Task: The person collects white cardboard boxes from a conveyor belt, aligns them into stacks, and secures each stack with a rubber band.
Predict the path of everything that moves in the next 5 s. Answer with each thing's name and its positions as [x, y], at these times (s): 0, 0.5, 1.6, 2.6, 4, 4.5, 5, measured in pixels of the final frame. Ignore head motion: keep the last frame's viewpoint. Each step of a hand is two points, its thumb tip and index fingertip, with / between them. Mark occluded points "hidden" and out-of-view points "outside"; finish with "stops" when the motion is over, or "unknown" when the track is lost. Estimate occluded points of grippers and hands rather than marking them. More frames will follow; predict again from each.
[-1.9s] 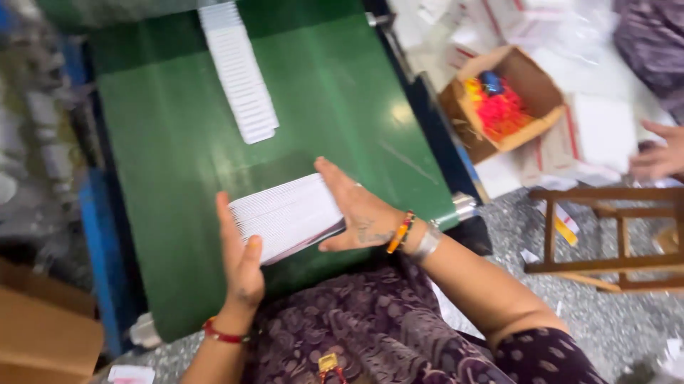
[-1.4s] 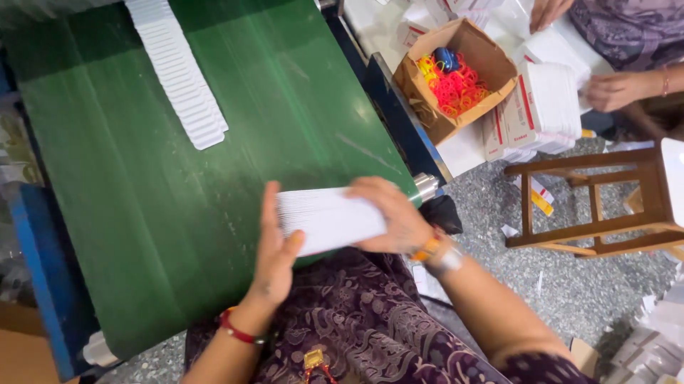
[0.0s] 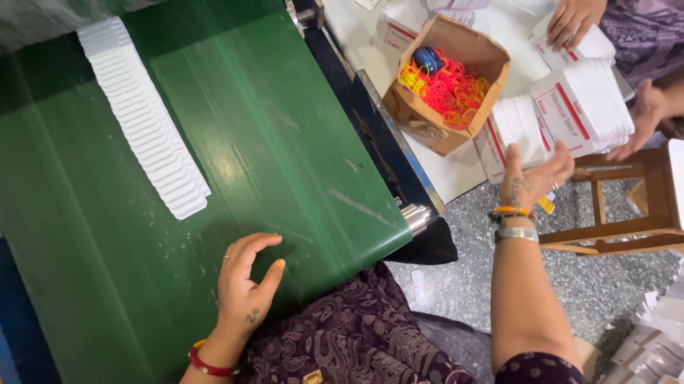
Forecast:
stack of flat white cartons: [145, 119] [145, 119] [145, 119] [168, 141] [229, 256] [218, 242] [192, 238]
left hand: [281, 261]/[276, 240] [286, 264]/[283, 244] [264, 290]/[258, 283] [170, 151]/[174, 144] [257, 295]/[216, 249] [239, 276]/[180, 223] [205, 265]/[162, 193]
right hand: [511, 148]/[566, 141] [462, 97]/[466, 88] [276, 306]/[278, 314] [188, 135]/[172, 152] [233, 285]/[238, 241] [224, 294]/[201, 254] [282, 199]/[305, 131]

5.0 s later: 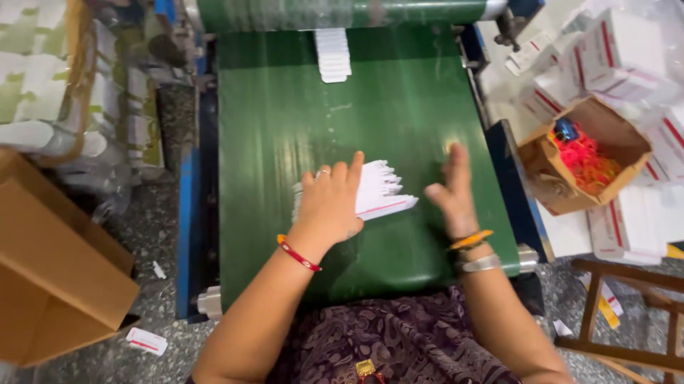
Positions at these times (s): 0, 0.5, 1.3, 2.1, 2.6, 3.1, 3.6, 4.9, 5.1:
stack of flat white cartons: [363, 192] [335, 197] [433, 157] [409, 167] [409, 179] [387, 187] [377, 166] [350, 171] [359, 147]
flat white carton with red stripe: hidden hidden hidden [314, 46] [314, 46] [314, 46] [309, 51] [341, 197] [351, 188]
left hand: [353, 220]/[354, 153] [345, 215]/[328, 138] [326, 53]/[327, 60] [391, 200]/[380, 143] [389, 221]/[383, 148] [377, 227]/[371, 154] [311, 65]/[291, 54] [342, 221]/[335, 202] [336, 194]/[335, 197]
right hand: [429, 190]/[461, 145] [345, 230]/[337, 173] [428, 209]/[439, 171] [399, 213]/[399, 149] [464, 166]/[475, 122] [388, 226]/[384, 155] [391, 222]/[381, 166] [379, 197]/[384, 140] [379, 181]/[386, 125]

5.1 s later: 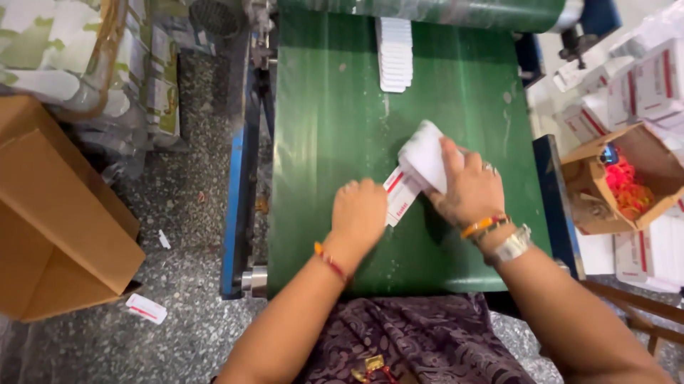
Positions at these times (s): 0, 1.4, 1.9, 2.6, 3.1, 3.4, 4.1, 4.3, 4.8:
stack of flat white cartons: [427, 158] [424, 214] [441, 205] [455, 242] [462, 231] [442, 217] [430, 201] [473, 213] [434, 230]
red rubber band: hidden hidden hidden hidden hidden [465, 263] [443, 237] hidden hidden
left hand: [377, 198]/[375, 200] [422, 200]/[425, 194] [418, 236]/[421, 167] [454, 265]/[471, 232] [445, 272]/[437, 209] [457, 245]/[448, 195] [426, 198]/[430, 181] [455, 239]/[447, 179] [411, 242]/[377, 183]
right hand: [425, 191]/[444, 135] [439, 237]/[442, 178] [513, 193]/[507, 148] [490, 196]/[436, 199] [610, 316]/[506, 245] [472, 345]/[454, 289] [497, 299]/[491, 275] [517, 253]/[525, 226] [445, 261]/[471, 187]

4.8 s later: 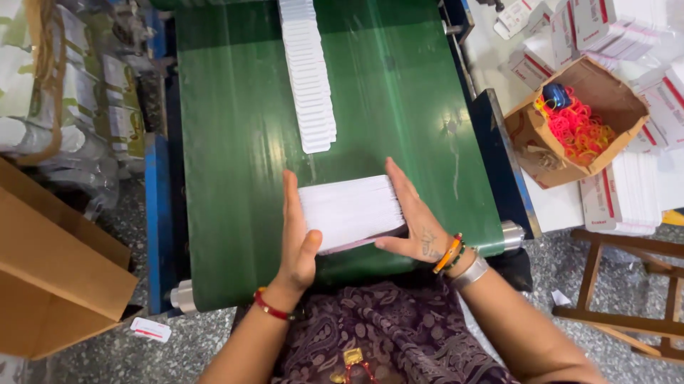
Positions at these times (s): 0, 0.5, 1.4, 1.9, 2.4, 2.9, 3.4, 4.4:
stack of flat white cartons: [351, 213] [357, 220] [676, 170] [662, 172] stops
stack of flat white cartons: [307, 75] [307, 75] [307, 75] [307, 75] [307, 75] [307, 75] [307, 75] [316, 48]
red rubber band: hidden hidden hidden hidden [572, 116] [380, 229] hidden hidden
left hand: [316, 231]/[287, 175] [330, 228]/[314, 174] [298, 229]/[288, 206] [312, 243]/[309, 222] [353, 253]/[356, 235] [373, 236]/[371, 229] [333, 234]/[313, 202] [292, 12]/[300, 34]
right hand: [377, 242]/[392, 161] [387, 240]/[390, 181] [662, 159]/outside [568, 123]/[567, 126] [569, 120]/[575, 120] [381, 233]/[382, 227] [361, 199]/[348, 187] outside/[296, 14]

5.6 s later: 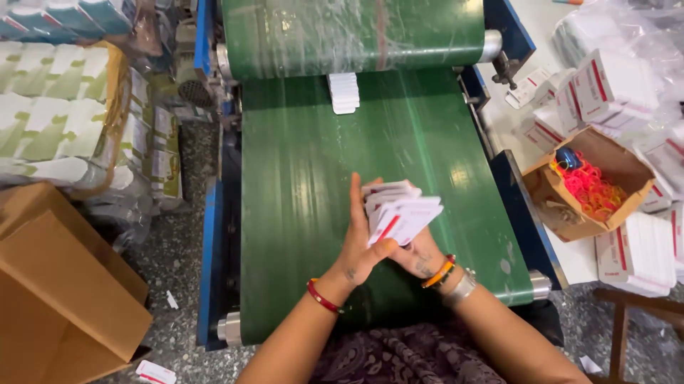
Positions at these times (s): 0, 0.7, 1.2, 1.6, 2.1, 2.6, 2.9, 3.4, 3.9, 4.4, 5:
stack of flat white cartons: [400, 213] [386, 213] [349, 221] [362, 218] [365, 228] [438, 211] [432, 215] [403, 213] [413, 212] [394, 214] [364, 221]
left hand: [390, 243]/[356, 175] [368, 240]/[379, 180] [311, 206]/[301, 173] [362, 247]/[326, 191] [353, 249]/[347, 202] [337, 105]/[343, 107] [330, 87]/[334, 100] [383, 194]/[388, 178] [405, 241]/[400, 174] [388, 242]/[393, 168] [363, 186]/[348, 160]
right hand: [376, 244]/[395, 189] [403, 222]/[412, 177] [367, 239]/[373, 191] [373, 242]/[386, 189] [368, 248]/[371, 204] [446, 232]/[464, 195] [441, 235]/[451, 200] [418, 234]/[422, 189] [453, 214]/[472, 151] [399, 243]/[394, 189] [378, 241]/[378, 186]

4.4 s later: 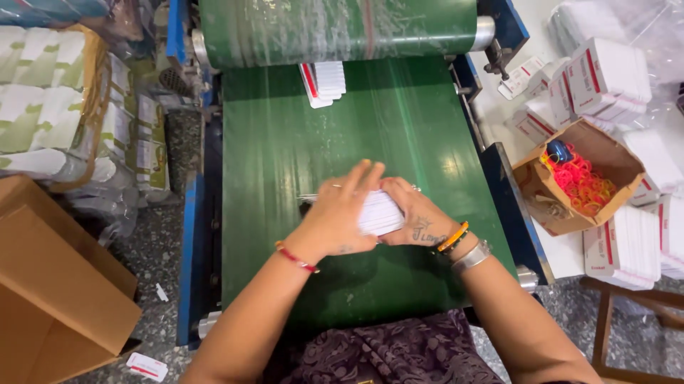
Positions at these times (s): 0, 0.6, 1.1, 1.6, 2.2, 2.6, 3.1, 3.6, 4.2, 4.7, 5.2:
stack of flat white cartons: [376, 211] [345, 219] [398, 231] [386, 203] [357, 199] [364, 196] [439, 203] [432, 241] [423, 190] [401, 225] [420, 293]
flat white carton with red stripe: [313, 85] [313, 85] [308, 86] [324, 169] [345, 231] [344, 226] [368, 215] [367, 232] [370, 235] [359, 247] [365, 264]
left hand: [369, 240]/[375, 164] [344, 182]/[330, 155] [315, 99]/[296, 94] [306, 184]/[309, 172] [341, 252]/[335, 224] [340, 253]/[333, 231] [347, 215]/[347, 214] [345, 232]/[346, 225] [343, 236]/[350, 231] [343, 235]/[343, 234] [346, 256]/[344, 248]
right hand: [381, 241]/[377, 185] [358, 240]/[359, 183] [411, 270]/[407, 205] [393, 242]/[402, 182] [371, 226]/[376, 168] [379, 239]/[384, 180] [437, 234]/[464, 179] [440, 275]/[455, 217] [427, 219]/[437, 167] [414, 257]/[411, 197] [444, 320]/[417, 258]

